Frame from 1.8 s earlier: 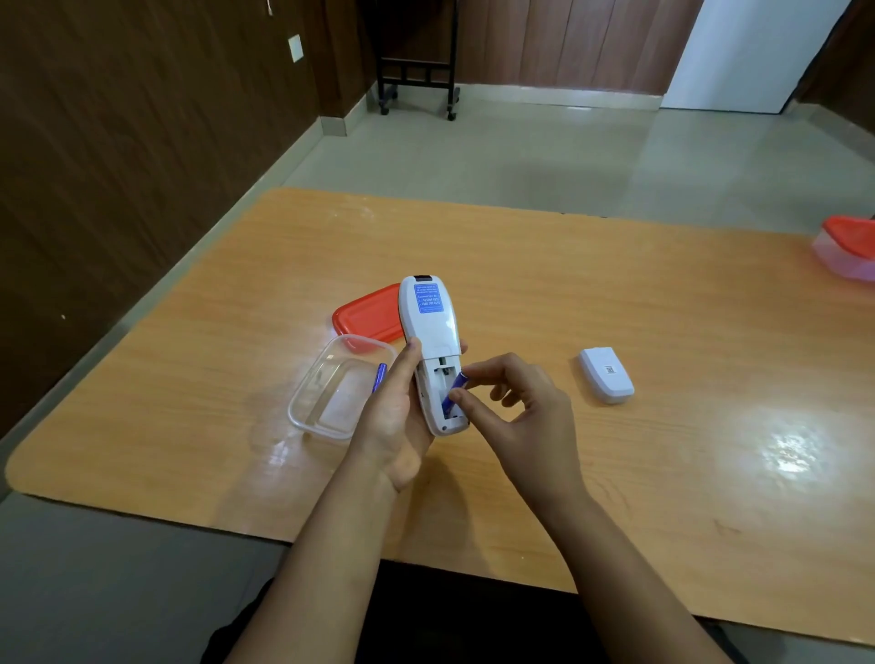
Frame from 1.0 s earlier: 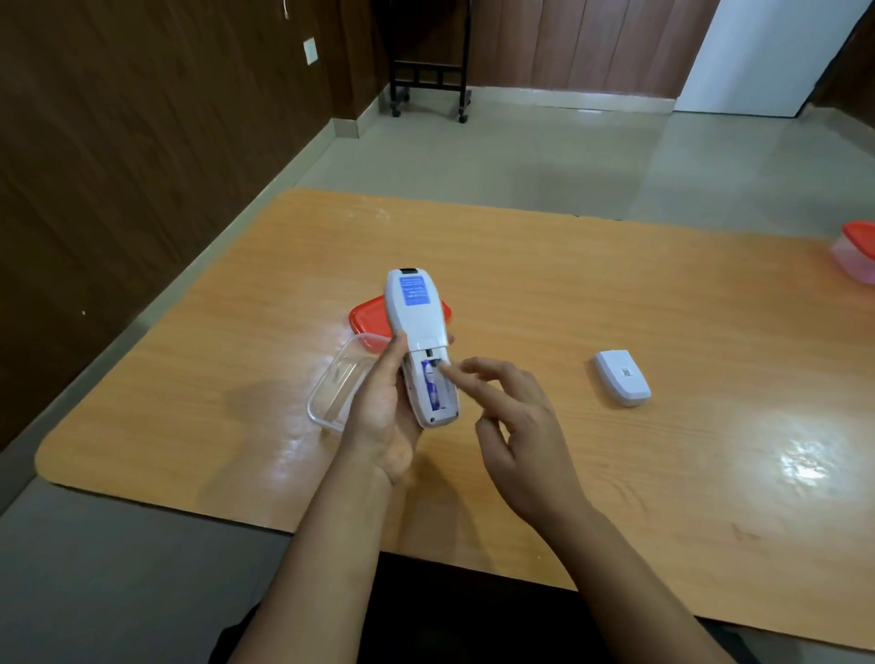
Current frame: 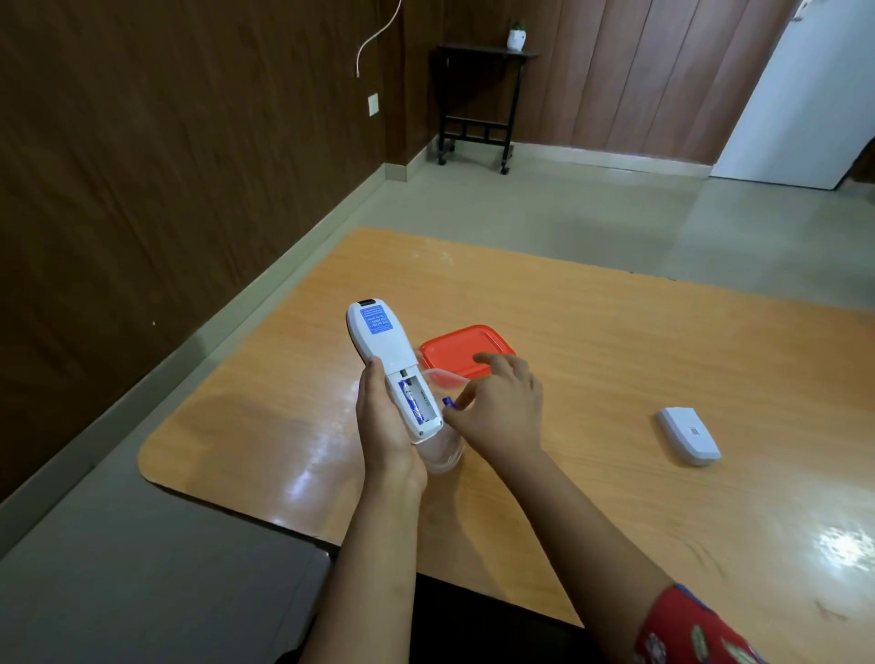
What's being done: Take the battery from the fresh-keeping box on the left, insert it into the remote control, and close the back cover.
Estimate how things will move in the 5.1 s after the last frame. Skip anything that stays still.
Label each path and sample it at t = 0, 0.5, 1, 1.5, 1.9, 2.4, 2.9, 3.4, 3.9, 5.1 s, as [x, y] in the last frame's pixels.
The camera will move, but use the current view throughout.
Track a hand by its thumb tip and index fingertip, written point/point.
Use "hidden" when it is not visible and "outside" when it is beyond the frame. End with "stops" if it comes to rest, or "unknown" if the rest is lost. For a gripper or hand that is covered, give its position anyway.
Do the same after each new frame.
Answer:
white remote control: [394, 368] [479, 381] [506, 390] [505, 394] [499, 395] [505, 396] [519, 407] [516, 407] [522, 399] [531, 399]
blue battery: [412, 401] [489, 424] [515, 433] [516, 433] [510, 433] [514, 433] [531, 445] [531, 443] [548, 434] hidden
blue battery: [450, 403] [570, 433] [606, 415] [576, 414] [534, 434] [538, 431] [547, 444] [545, 443] [560, 432] hidden
white battery cover: [689, 434] [689, 434] [689, 434] [689, 434] [689, 434] [689, 434] [689, 434] [682, 430] [607, 447] [565, 438]
left hand: [378, 357]/[399, 341] [470, 365]/[496, 357] [503, 374]/[527, 364] [499, 373]/[528, 365] [493, 379]/[521, 371] [494, 384]/[528, 377] [513, 394]/[544, 388] [514, 391]/[538, 377] [518, 390]/[550, 384] [521, 393]/[546, 389]
right hand: [448, 402]/[458, 401] [561, 443]/[564, 433] [607, 411]/[591, 399] [592, 420]/[581, 406] [540, 452]/[539, 432] [531, 454]/[540, 425] [549, 453]/[555, 432] [661, 442]/[701, 412] [595, 466]/[601, 430] [560, 464]/[555, 422]

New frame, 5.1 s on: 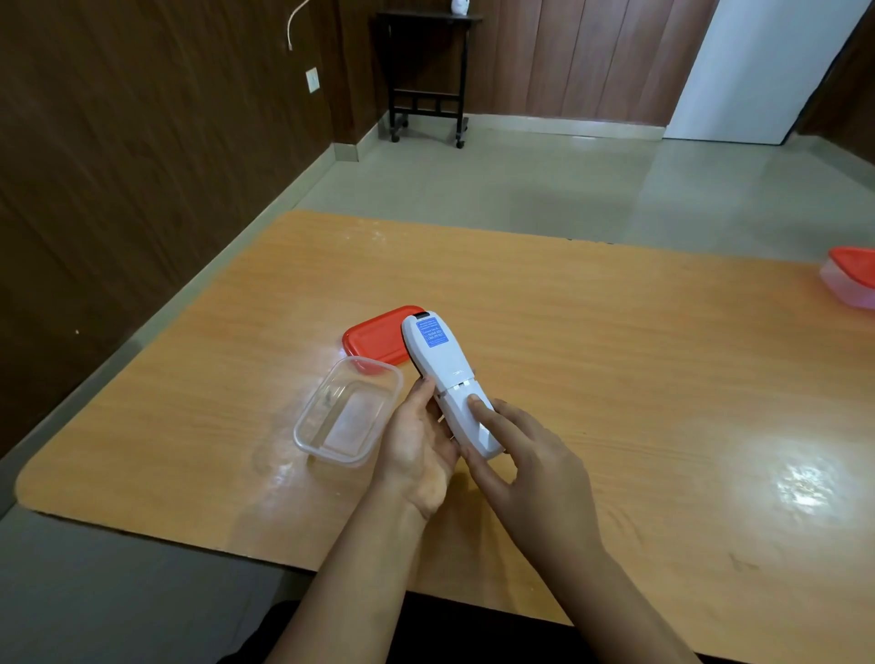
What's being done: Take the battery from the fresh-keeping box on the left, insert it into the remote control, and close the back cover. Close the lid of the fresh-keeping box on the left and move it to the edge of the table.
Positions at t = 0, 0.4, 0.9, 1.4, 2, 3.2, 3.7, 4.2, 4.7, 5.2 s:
white remote control: [450, 379] [444, 382] [459, 379] [452, 377] [491, 409] [508, 420] stops
white battery cover: [474, 418] [471, 421] [484, 416] [482, 415] [511, 441] hidden hidden hidden hidden hidden
clear plastic box: [349, 411] [349, 411] [349, 411] [349, 411] [349, 411] [349, 411] [349, 411] [343, 414] [346, 425] [352, 430]
red plastic lid: [384, 337] [384, 337] [384, 337] [384, 337] [384, 337] [382, 338] [390, 347] [387, 339] [343, 399] [339, 414]
left hand: [432, 374]/[463, 367] [455, 385]/[464, 366] [476, 401]/[472, 363] [473, 392]/[465, 369] [468, 402]/[455, 367] [296, 406]/[282, 393] [302, 414]/[285, 412] [307, 424]/[294, 425] [289, 400]/[288, 433] [292, 395]/[289, 415]
right hand: [467, 446]/[466, 402] [457, 451]/[455, 397] [492, 436]/[490, 420] [487, 422]/[487, 420] [477, 439]/[496, 400] [406, 370]/[383, 321] [405, 349]/[406, 343] [404, 324]/[391, 309] [405, 398]/[374, 401] [401, 379]/[392, 363]

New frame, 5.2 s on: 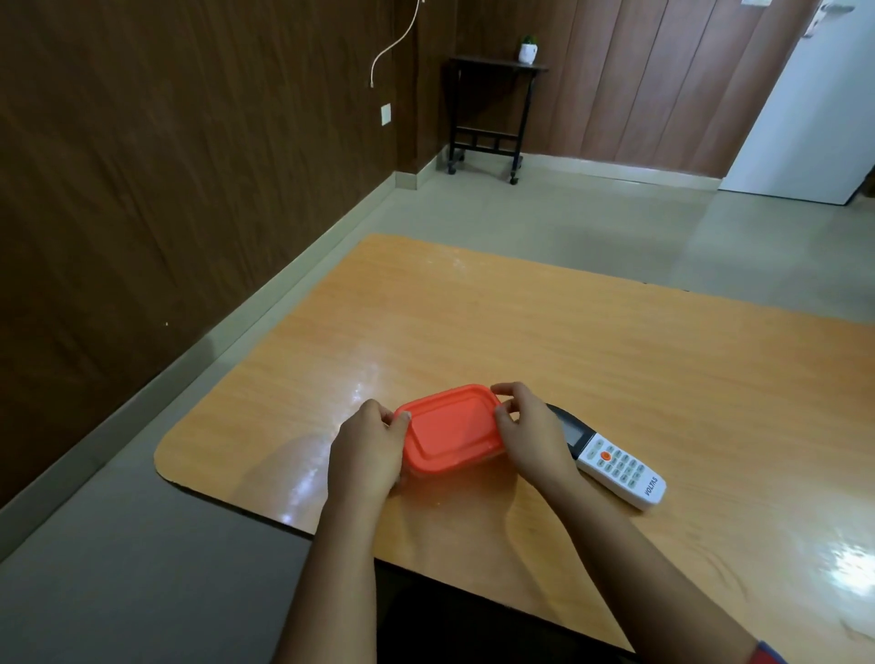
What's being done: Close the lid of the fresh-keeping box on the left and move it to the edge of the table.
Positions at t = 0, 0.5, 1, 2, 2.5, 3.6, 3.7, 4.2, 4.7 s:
white remote control: [599, 456] [599, 456] [599, 456] [599, 456] [599, 456] [596, 450] [620, 428] [640, 392] [654, 397]
clear plastic box: [453, 444] [455, 445] [467, 461] [314, 408] [265, 407] [257, 414] stops
red plastic lid: [450, 427] [455, 432] [469, 448] [313, 395] [263, 394] [255, 399] stops
left hand: [402, 404]/[395, 422] [398, 381]/[395, 406] [414, 388]/[420, 439] [342, 428]/[268, 377] [301, 414]/[220, 381] [565, 425]/[563, 419] [572, 422]/[570, 413] [573, 413]/[571, 406] [584, 414]/[580, 402]
right hand: [500, 401]/[489, 385] [498, 433]/[490, 407] [517, 401]/[496, 430] [447, 471]/[446, 432] [449, 470]/[447, 434] [589, 473]/[607, 429] [606, 443]/[634, 415] [623, 394]/[666, 391] [659, 396]/[697, 386]

